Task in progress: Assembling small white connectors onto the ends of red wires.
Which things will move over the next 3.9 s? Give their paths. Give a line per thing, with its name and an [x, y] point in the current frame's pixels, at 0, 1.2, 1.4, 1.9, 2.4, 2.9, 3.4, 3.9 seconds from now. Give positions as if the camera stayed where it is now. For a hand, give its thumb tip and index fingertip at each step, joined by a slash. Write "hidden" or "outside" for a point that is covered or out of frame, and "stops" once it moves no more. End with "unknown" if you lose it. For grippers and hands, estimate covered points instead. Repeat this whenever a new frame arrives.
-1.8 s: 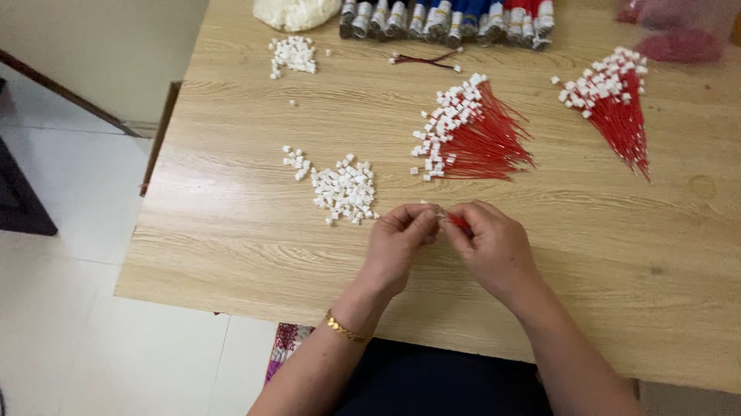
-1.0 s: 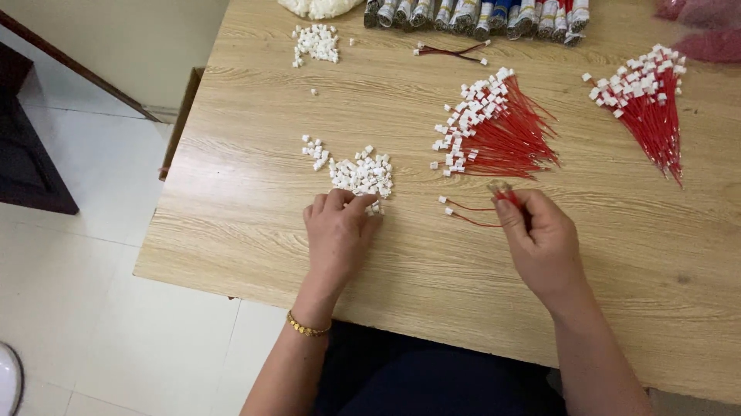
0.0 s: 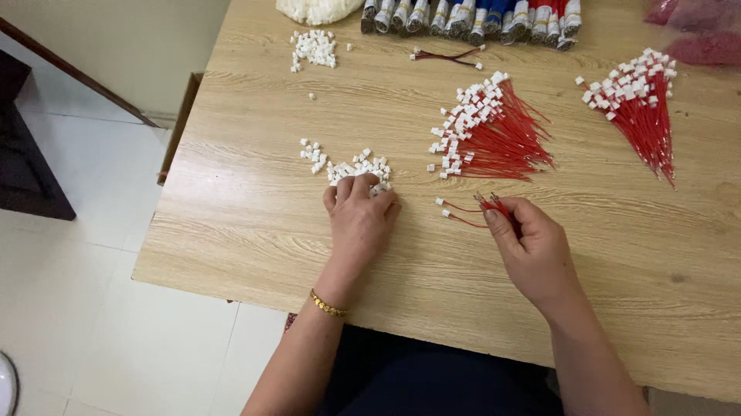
left hand: [395, 204]/[392, 202] [384, 200]/[381, 200] [408, 195]/[409, 191] [462, 221]/[465, 213] [459, 217]/[463, 215] [461, 218]/[465, 217] [459, 214]/[461, 207] [443, 204]/[451, 205]
right hand: [492, 213]/[486, 213] [488, 217]/[484, 212] [483, 216]/[480, 212] [472, 223]/[469, 219] [468, 220]/[471, 221] [471, 216]/[473, 221] [473, 217]/[473, 220] [480, 206]/[472, 222]

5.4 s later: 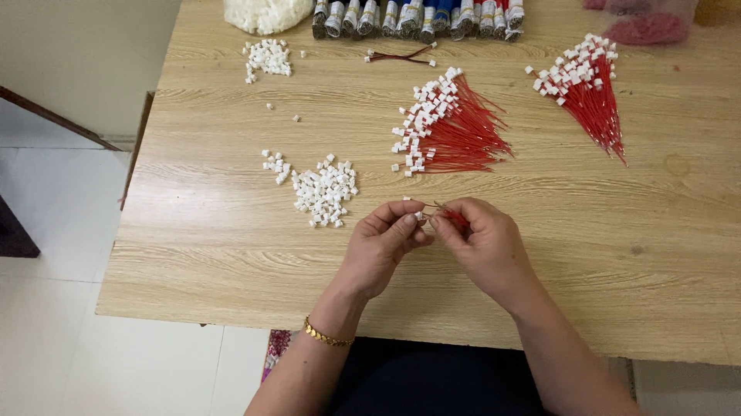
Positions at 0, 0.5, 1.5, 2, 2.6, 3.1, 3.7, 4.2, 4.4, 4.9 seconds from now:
bunch of red wires: [455, 217] [454, 215] [448, 218] [471, 198] [456, 193] [436, 211] [453, 211] stops
red wire with white connector: hidden hidden hidden hidden hidden [414, 211] [429, 216] stops
left hand: [414, 217]/[420, 207] [415, 216]/[422, 206] [425, 219]/[428, 209] [415, 211]/[419, 202] [346, 213]/[344, 209] [413, 218]/[413, 205] [425, 219]/[427, 213] [428, 220]/[429, 212] [428, 220]/[428, 212] [416, 211]/[425, 206]
right hand: [437, 218]/[440, 217] [436, 216]/[442, 220] [436, 220]/[441, 221] [462, 191]/[458, 196] [457, 200]/[453, 205] [436, 216]/[436, 222] [435, 216]/[434, 214] [436, 217]/[437, 210] [437, 220]/[439, 213] [441, 220]/[443, 220]

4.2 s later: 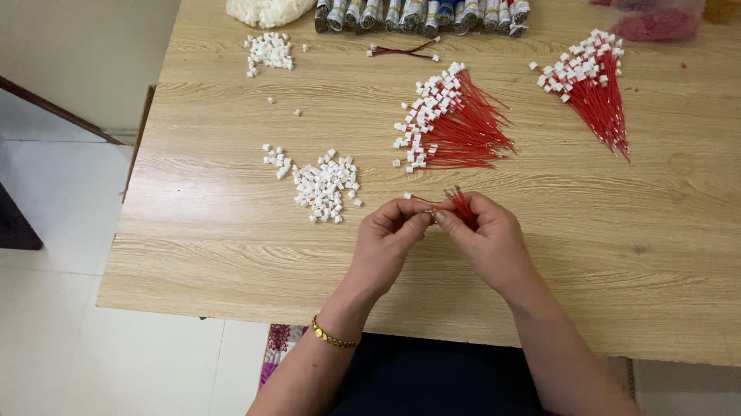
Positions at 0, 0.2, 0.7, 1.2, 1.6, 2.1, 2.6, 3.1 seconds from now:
bunch of red wires: [461, 206] [461, 206] [458, 209] [452, 211] [447, 202] [470, 186] [442, 209] [456, 204]
left hand: [429, 216]/[430, 207] [428, 216]/[429, 208] [417, 207]/[427, 202] [426, 211]/[431, 204] [420, 208]/[423, 199] [360, 199]/[357, 202] [423, 212]/[425, 203] [424, 209]/[427, 206]
right hand: [437, 213]/[438, 206] [437, 216]/[440, 209] [442, 216]/[444, 216] [436, 216]/[445, 219] [436, 205]/[438, 211] [466, 189]/[456, 197] [435, 210]/[431, 215] [438, 212]/[437, 209]

